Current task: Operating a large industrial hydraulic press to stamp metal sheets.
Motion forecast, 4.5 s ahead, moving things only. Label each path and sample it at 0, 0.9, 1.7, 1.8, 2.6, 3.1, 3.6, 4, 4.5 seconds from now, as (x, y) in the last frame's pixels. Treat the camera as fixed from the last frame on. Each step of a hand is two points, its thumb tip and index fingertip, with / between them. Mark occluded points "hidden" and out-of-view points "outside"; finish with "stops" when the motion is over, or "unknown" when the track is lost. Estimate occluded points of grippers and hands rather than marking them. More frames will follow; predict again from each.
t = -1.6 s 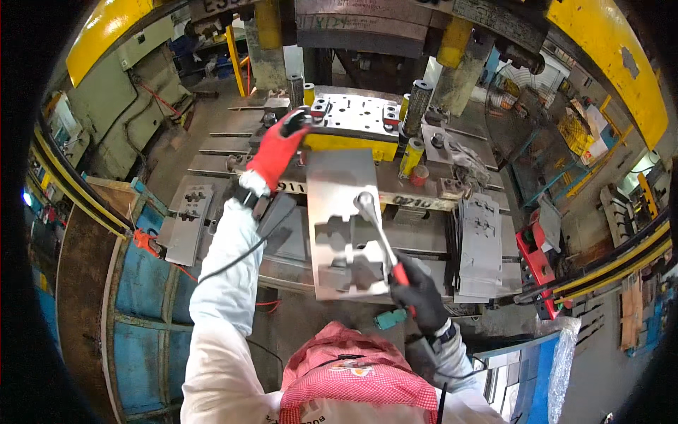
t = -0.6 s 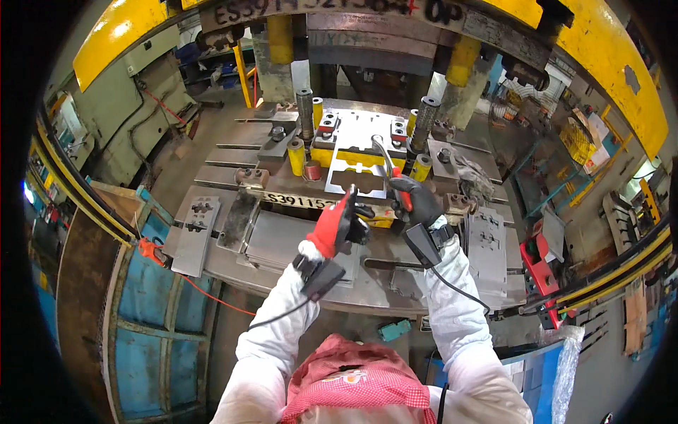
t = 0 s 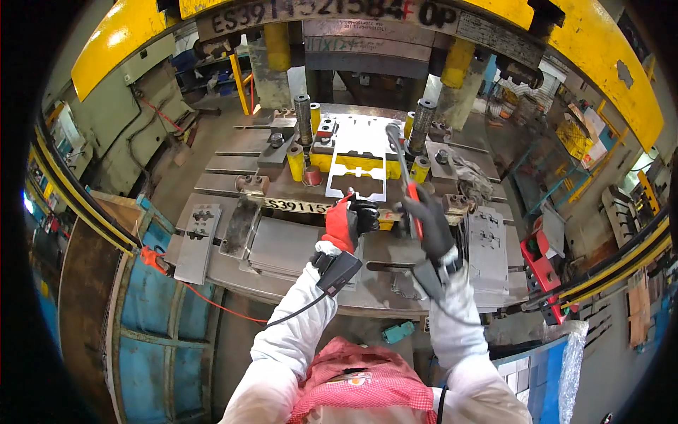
red-handled magnetic pickup tool: (407, 180) (427, 346) (429, 342) (430, 342) (420, 291) (395, 148) (437, 313) (456, 292) (419, 274)
rectangular metal sheet: (359, 157) (360, 156) (363, 151) (361, 159) (363, 154) (360, 155) (346, 158) (264, 277) (76, 305)
small stamped metal plate: hidden hidden hidden hidden hidden (362, 119) (416, 277) (412, 285) (412, 285)
left hand: (349, 190)/(372, 203) (353, 186)/(375, 202) (351, 187)/(374, 200) (351, 188)/(374, 199) (349, 185)/(366, 197) (351, 190)/(360, 198) (338, 211)/(346, 203) (247, 342)/(243, 325) (94, 356)/(99, 354)
right hand: (406, 205)/(404, 191) (415, 374)/(422, 359) (418, 370)/(425, 352) (418, 370)/(424, 354) (414, 325)/(424, 296) (398, 165)/(392, 157) (439, 343)/(440, 327) (430, 312)/(429, 303) (417, 312)/(419, 298)

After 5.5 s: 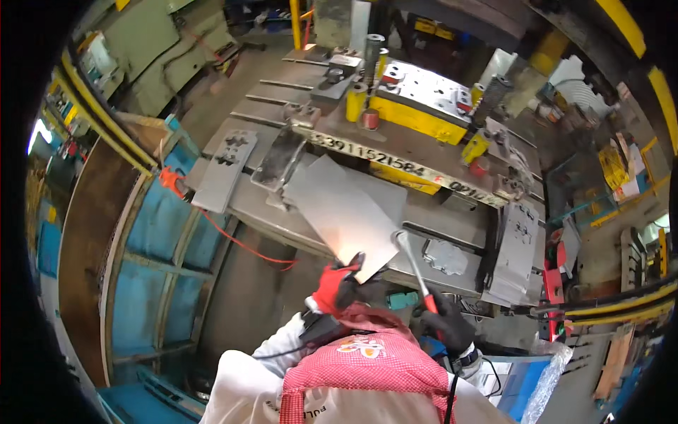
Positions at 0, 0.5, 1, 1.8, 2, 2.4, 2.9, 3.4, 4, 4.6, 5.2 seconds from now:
red-handled magnetic pickup tool: (418, 276) (453, 252) (462, 218) (454, 204) stops
rectangular metal sheet: (344, 215) (438, 138) (440, 116) (435, 106) (432, 104) (425, 106) (422, 104) (423, 103) (425, 103) (419, 136) (430, 107)
left hand: (355, 265)/(362, 252) (389, 178)/(393, 178) (397, 141)/(404, 145) (330, 163)/(336, 153) (258, 214)/(247, 196) (274, 233)/(257, 214) (274, 233)/(259, 214) (273, 231)/(258, 215) (273, 231)/(258, 215) (273, 229)/(259, 214) (288, 245)/(276, 234)
right hand: (423, 317)/(423, 288) (447, 291)/(450, 258) (465, 245)/(455, 232) (458, 231)/(448, 215) (458, 229)/(448, 215) (459, 229)/(447, 218) (459, 227)/(447, 214) (461, 226)/(448, 213) (459, 225)/(451, 211) (457, 232)/(450, 214) (460, 224)/(450, 209)

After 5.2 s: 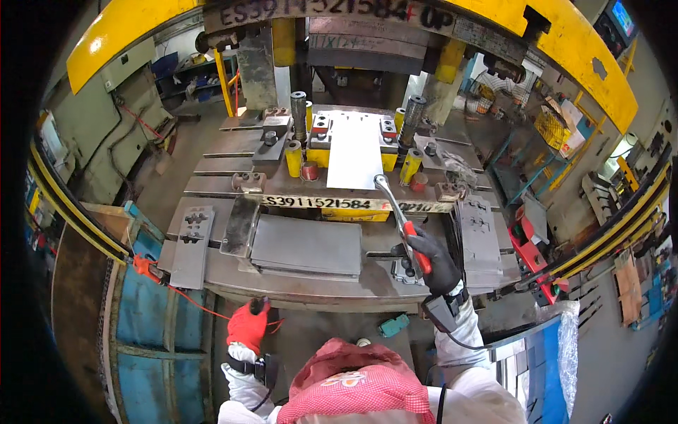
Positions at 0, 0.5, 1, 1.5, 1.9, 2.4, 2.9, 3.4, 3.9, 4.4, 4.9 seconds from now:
red-handled magnetic pickup tool: (404, 220) (403, 217) (400, 164) (434, 304) (434, 302) (420, 303) (410, 315) (413, 312) (406, 318) (402, 311) (388, 151)
rectangular metal sheet: (355, 152) (357, 148) (364, 148) (356, 135) (352, 136) (360, 141) stops
small stamped metal plate: hidden hidden (362, 123) (413, 270) stops
left hand: (270, 302)/(256, 295) (341, 187)/(360, 191) (351, 191)/(362, 192) (349, 171)/(350, 167) (349, 168)/(351, 164) (258, 267)/(248, 252) (252, 301)/(238, 279) (252, 301)/(239, 278) (252, 300)/(238, 276) (249, 297)/(237, 276) (250, 314)/(233, 296)
right hand: (414, 237)/(403, 227) (416, 235)/(405, 223) (408, 195)/(403, 177) (438, 328)/(438, 311) (439, 328)/(438, 314) (424, 331)/(419, 319) (411, 343)/(406, 332) (416, 340)/(411, 328) (410, 345)/(410, 324) (402, 344)/(406, 320) (394, 166)/(385, 163)

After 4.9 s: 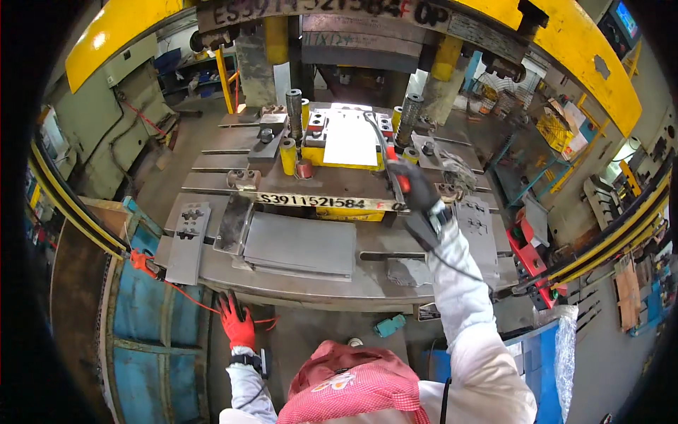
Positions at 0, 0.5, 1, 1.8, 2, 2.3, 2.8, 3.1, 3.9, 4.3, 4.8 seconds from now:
red-handled magnetic pickup tool: (387, 151) (429, 209) (432, 304) (380, 288) (397, 247) (391, 174) (388, 165) (378, 165) (415, 324) (420, 324) (423, 320)
rectangular metal sheet: (351, 136) (351, 136) (348, 130) (348, 249) (361, 209) (362, 148) (358, 148) (343, 149) (353, 148) stops
small stamped metal plate: hidden (393, 147) (406, 274) stops
left hand: (245, 309)/(229, 291) (320, 215)/(314, 196) (344, 161)/(341, 155) (330, 193)/(328, 195) (316, 141)/(313, 129) (270, 202)/(261, 185) (353, 202)/(364, 213) (346, 188)/(357, 196) (346, 180)/(367, 192) stops
right hand: (392, 165)/(384, 163) (430, 240)/(424, 220) (435, 332)/(435, 315) (399, 326)/(390, 291) (408, 283)/(400, 257) (397, 191)/(389, 180) (393, 177)/(386, 172) (393, 176)/(385, 168) (414, 350)/(409, 338) (417, 356)/(414, 343) (420, 349)/(419, 336)

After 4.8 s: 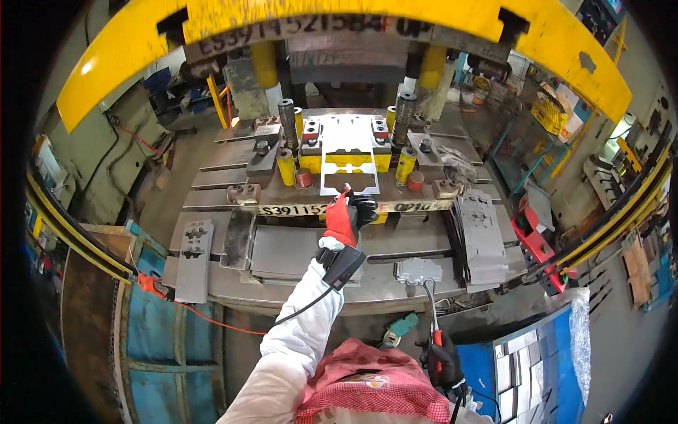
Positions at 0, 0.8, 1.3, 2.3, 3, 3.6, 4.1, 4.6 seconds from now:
red-handled magnetic pickup tool: (434, 318) (431, 314) (369, 149) (457, 313) (393, 273) (387, 251) (407, 304) (421, 274)
rectangular metal sheet: (349, 154) (351, 155) (334, 156) (341, 174) hidden hidden hidden hidden
rectangular metal sheet: (288, 252) (288, 252) (288, 252) (288, 252) (288, 252) (288, 252) (310, 268) (357, 179)
small stamped metal plate: hidden hidden (332, 124) hidden hidden (411, 272) stops
left hand: (344, 186)/(367, 196) (342, 185)/(362, 194) (333, 194)/(346, 200) (338, 237)/(332, 228) (110, 370)/(108, 365) (308, 323)/(312, 318) (350, 314)/(348, 298) (339, 235)/(346, 220)
right hand: (435, 347)/(432, 334) (431, 344)/(431, 319) (380, 168)/(373, 156) (427, 307)/(428, 287) (403, 301)/(398, 276) (404, 272)/(393, 255) (429, 325)/(412, 305) (437, 307)/(419, 276)

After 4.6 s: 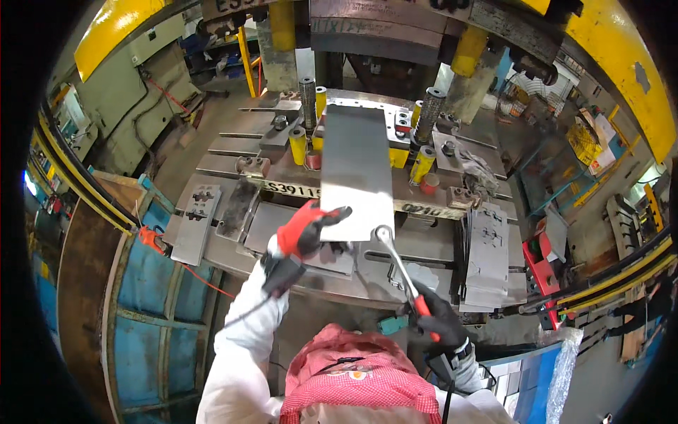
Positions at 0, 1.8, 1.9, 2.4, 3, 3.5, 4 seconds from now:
red-handled magnetic pickup tool: (410, 284) (403, 225) (404, 225) stops
rectangular metal sheet: (356, 172) (338, 144) stops
left hand: (332, 226)/(343, 212) (250, 284)/(235, 268) stops
right hand: (418, 323)/(408, 285) (414, 250)/(400, 236) (415, 250)/(407, 233) (418, 251)/(402, 239) (424, 248)/(412, 231) stops

